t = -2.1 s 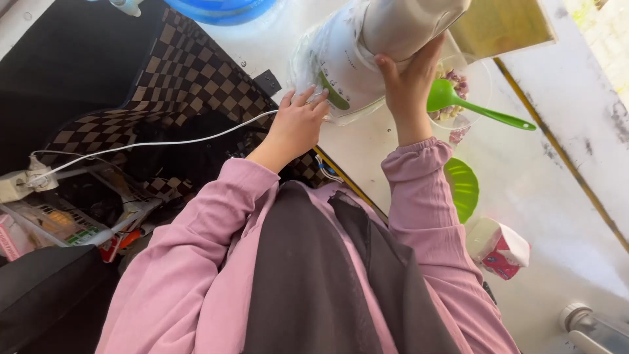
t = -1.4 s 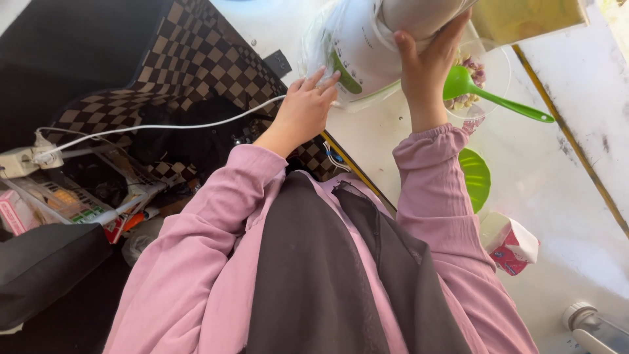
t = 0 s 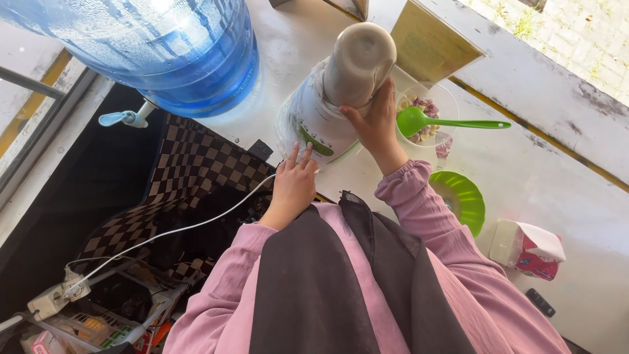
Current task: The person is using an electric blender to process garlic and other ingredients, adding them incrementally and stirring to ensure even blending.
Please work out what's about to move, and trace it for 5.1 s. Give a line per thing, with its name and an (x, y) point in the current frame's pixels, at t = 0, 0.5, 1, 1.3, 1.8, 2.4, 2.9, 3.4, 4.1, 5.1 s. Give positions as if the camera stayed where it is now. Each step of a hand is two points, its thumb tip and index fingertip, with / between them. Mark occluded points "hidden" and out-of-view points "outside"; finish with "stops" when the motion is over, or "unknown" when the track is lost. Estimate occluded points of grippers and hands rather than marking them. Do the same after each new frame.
right hand: (340, 110)/(383, 70) (342, 110)/(386, 71) (342, 109)/(390, 68) (337, 102)/(395, 51) (333, 97)/(406, 47) (335, 96)/(405, 57) stops

